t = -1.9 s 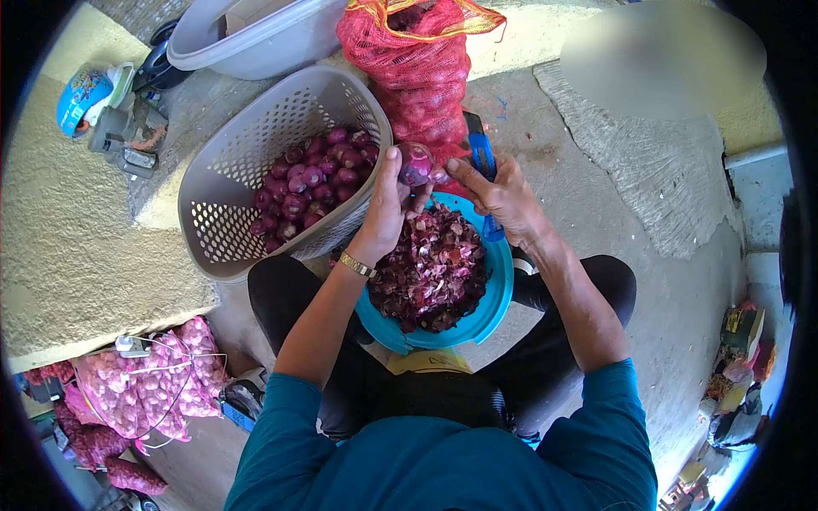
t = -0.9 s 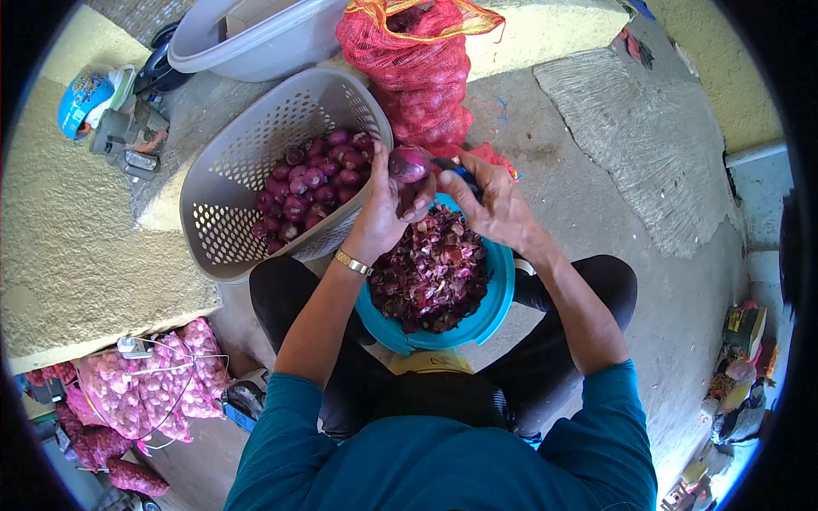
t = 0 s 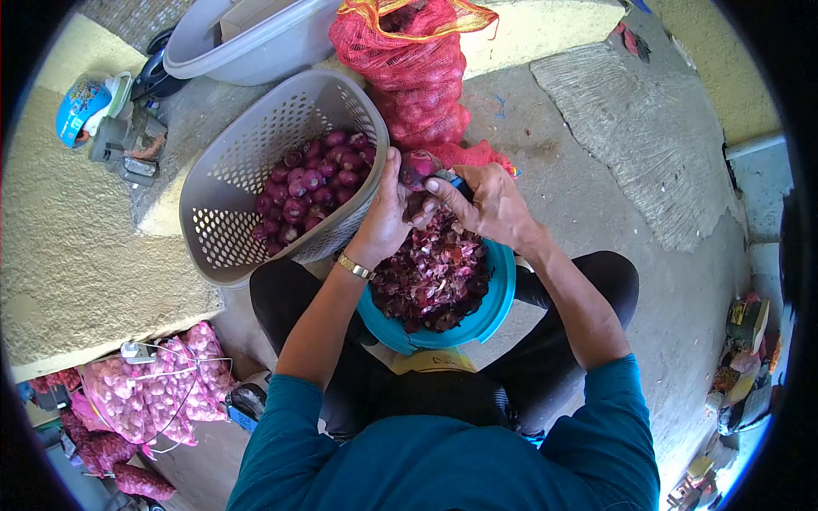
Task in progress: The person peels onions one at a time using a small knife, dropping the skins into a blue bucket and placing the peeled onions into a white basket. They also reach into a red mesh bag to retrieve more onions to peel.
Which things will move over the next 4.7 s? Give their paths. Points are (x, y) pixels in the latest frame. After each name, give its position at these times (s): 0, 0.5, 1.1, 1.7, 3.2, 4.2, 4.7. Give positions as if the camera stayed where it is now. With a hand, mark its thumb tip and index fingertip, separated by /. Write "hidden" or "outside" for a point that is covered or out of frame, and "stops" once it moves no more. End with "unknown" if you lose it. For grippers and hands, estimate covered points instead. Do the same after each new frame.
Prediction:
blue utility knife: (460, 187) (463, 209) (463, 203) (462, 189) (460, 188) (447, 185) (442, 206)
left hand: (388, 150)/(436, 172) (377, 145)/(426, 156) (374, 149)/(415, 153) (391, 155)/(430, 172) (383, 152)/(418, 164) (391, 163)/(414, 168) (391, 160)/(418, 160)
right hand: (430, 188)/(451, 190) (435, 234)/(446, 211) (439, 225)/(452, 196) (435, 204)/(456, 181) (435, 202)/(457, 190) (426, 192)/(452, 193) (421, 213)/(443, 202)

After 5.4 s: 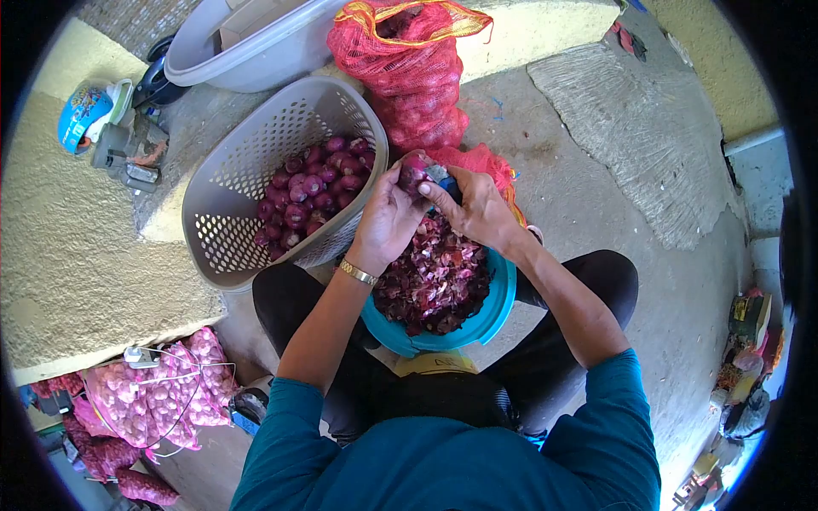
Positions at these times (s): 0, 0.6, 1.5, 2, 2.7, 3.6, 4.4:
blue utility knife: (449, 187) (445, 184) (456, 185) (444, 247) (465, 185) (466, 179) (461, 206)
red onion: (415, 172) (413, 170) (418, 173) (393, 162) (416, 173) (417, 168) (401, 165)
left hand: (392, 167)/(420, 155) (391, 159)/(417, 144) (397, 166)/(409, 151) (374, 151)/(392, 145) (394, 169)/(407, 154) (393, 164)/(403, 152) (378, 153)/(396, 137)
right hand: (423, 191)/(441, 189) (424, 186)/(441, 202) (429, 201)/(442, 170) (437, 260)/(429, 240) (437, 196)/(443, 178) (432, 186)/(440, 167) (438, 230)/(446, 213)

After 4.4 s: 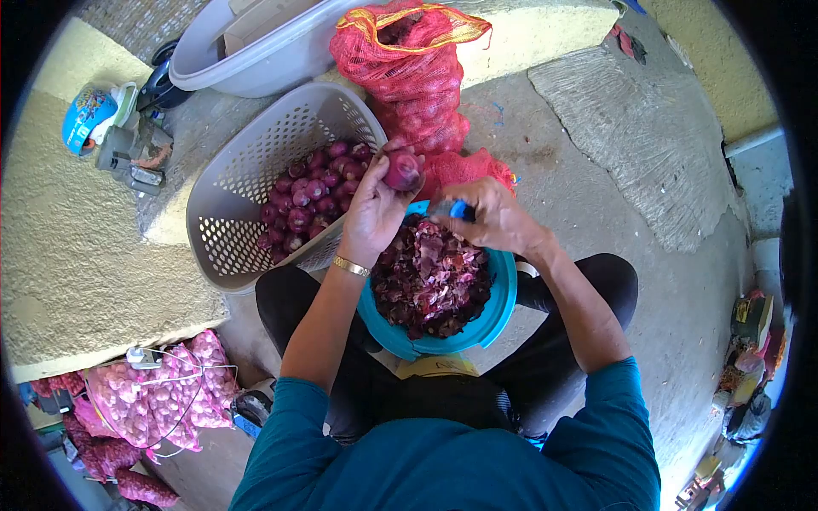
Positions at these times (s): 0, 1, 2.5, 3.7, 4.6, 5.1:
blue utility knife: (460, 210) (454, 186) (466, 182) (471, 201) (449, 222) (443, 225)
red onion: (401, 170) (414, 177) (421, 184) (407, 175) hidden hidden
left hand: (379, 158)/(397, 143) (395, 166)/(411, 150) (399, 165)/(418, 163) (380, 156)/(410, 158) (391, 50)/(388, 46) (402, 72)/(395, 42)
right hand: (437, 233)/(446, 216) (429, 194)/(449, 178) (430, 189)/(443, 167) (450, 217)/(448, 202) (456, 238)/(447, 214) (458, 241)/(449, 218)

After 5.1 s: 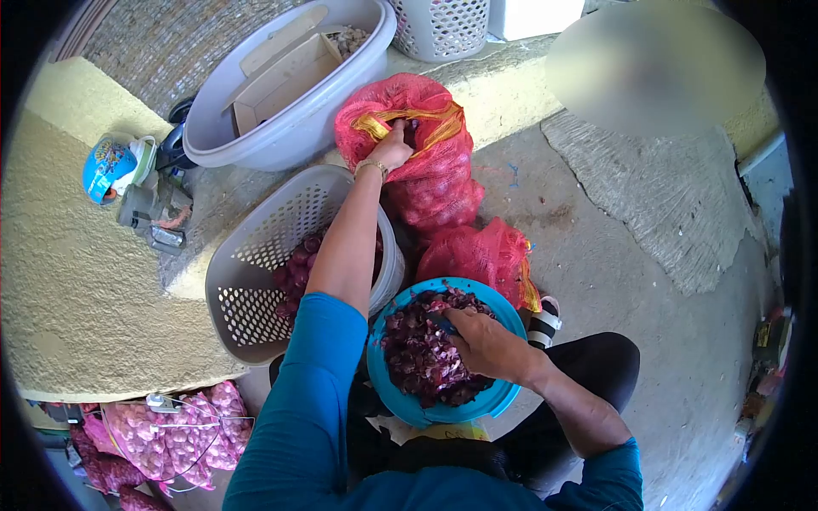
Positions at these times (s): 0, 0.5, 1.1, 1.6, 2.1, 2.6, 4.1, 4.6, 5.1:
blue utility knife: (445, 324) (448, 320) (456, 276) (436, 291) (431, 287) (432, 290) (424, 292) (432, 305) (439, 317)
red onion: hidden hidden (393, 285) (405, 291) (406, 294) (405, 297) (406, 289) (406, 299) (387, 271)
left hand: (410, 150)/(402, 115) (411, 148)/(410, 120) (376, 303)/(383, 250) (358, 281)/(412, 257) (351, 280)/(410, 263) (359, 276)/(415, 274) (376, 267)/(407, 271) (396, 270)/(412, 300) (363, 256)/(390, 259)
right hand: (459, 340)/(452, 317) (459, 334)/(453, 315) (431, 293)/(455, 276) (400, 322)/(430, 281) (395, 331)/(441, 282) (396, 329)/(443, 285) (394, 317)/(433, 296) (409, 327)/(439, 301) (416, 344)/(432, 306)

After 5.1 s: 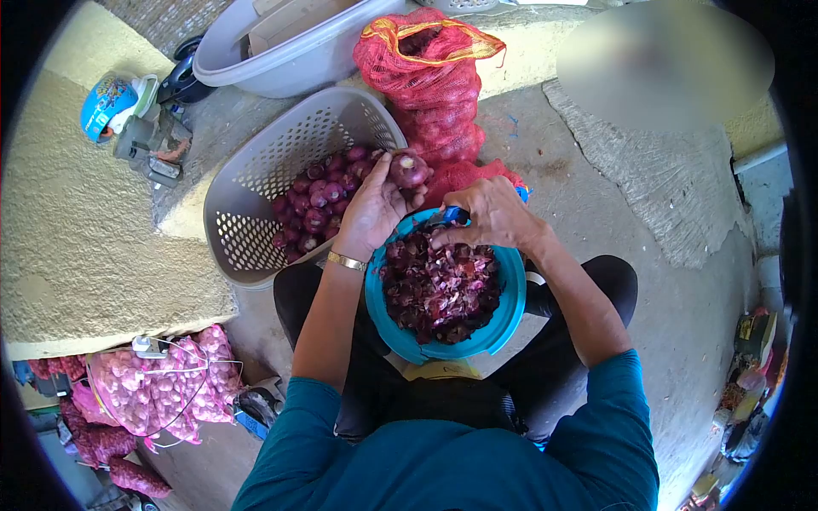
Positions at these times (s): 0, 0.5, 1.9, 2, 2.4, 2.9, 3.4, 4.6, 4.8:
blue utility knife: (458, 215) (457, 169) (456, 175) (455, 175) (452, 173) (459, 177) (460, 181) (491, 176) (481, 184)
red onion: (408, 169) (393, 170) (425, 171) (424, 171) (428, 174) (433, 177) (437, 182) (436, 190) (437, 193)
left hand: (386, 152)/(410, 159) (385, 156)/(402, 153) (433, 173)/(435, 162) (433, 174)/(433, 163) (435, 180)/(439, 167) (440, 183)/(446, 172) (444, 192)/(451, 177) (437, 203)/(444, 179) (440, 208)/(445, 180)
right hand: (435, 239)/(449, 207) (459, 167)/(466, 168) (458, 181)/(469, 181) (457, 181)/(470, 182) (454, 185)/(475, 183) (461, 187)/(482, 185) (466, 191)/(485, 185) (459, 196)/(457, 188) (456, 192)/(466, 188)

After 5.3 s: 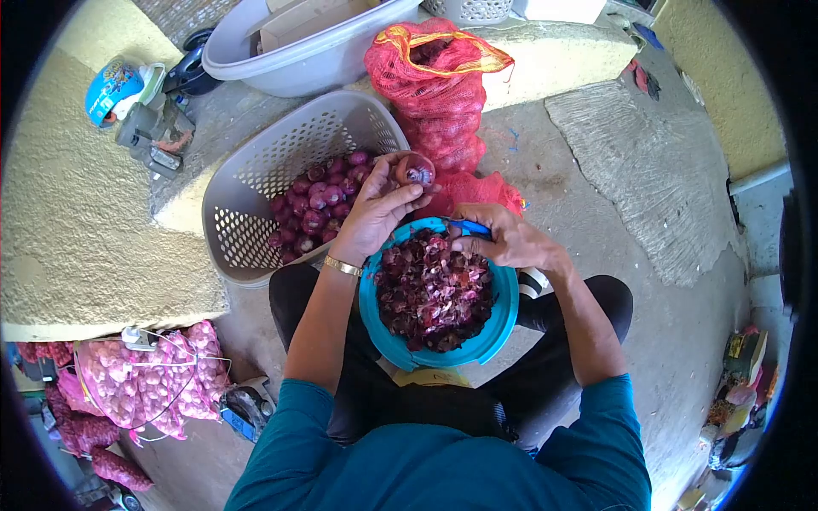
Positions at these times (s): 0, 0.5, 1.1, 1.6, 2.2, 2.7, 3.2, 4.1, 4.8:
blue utility knife: (473, 227) (477, 191) (452, 187) (452, 191) (455, 194) (456, 223) (455, 219) (457, 199) (450, 218)
red onion: (414, 172) (425, 182) (418, 190) (418, 192) (421, 186) (406, 178) (411, 185) (421, 194) (407, 176)
left hand: (415, 185)/(412, 155) (421, 197)/(423, 159) (394, 162)/(429, 172) (391, 162)/(431, 175) (405, 169)/(423, 165) (389, 163)/(407, 157) (398, 172)/(405, 162) (415, 180)/(428, 174) (384, 162)/(413, 162)
right hand: (452, 244)/(452, 232) (476, 175)/(468, 191) (427, 205)/(432, 189) (428, 207)/(436, 194) (435, 203)/(455, 200) (446, 241)/(450, 224) (446, 236)/(455, 213) (434, 212)/(457, 200) (437, 242)/(453, 217)

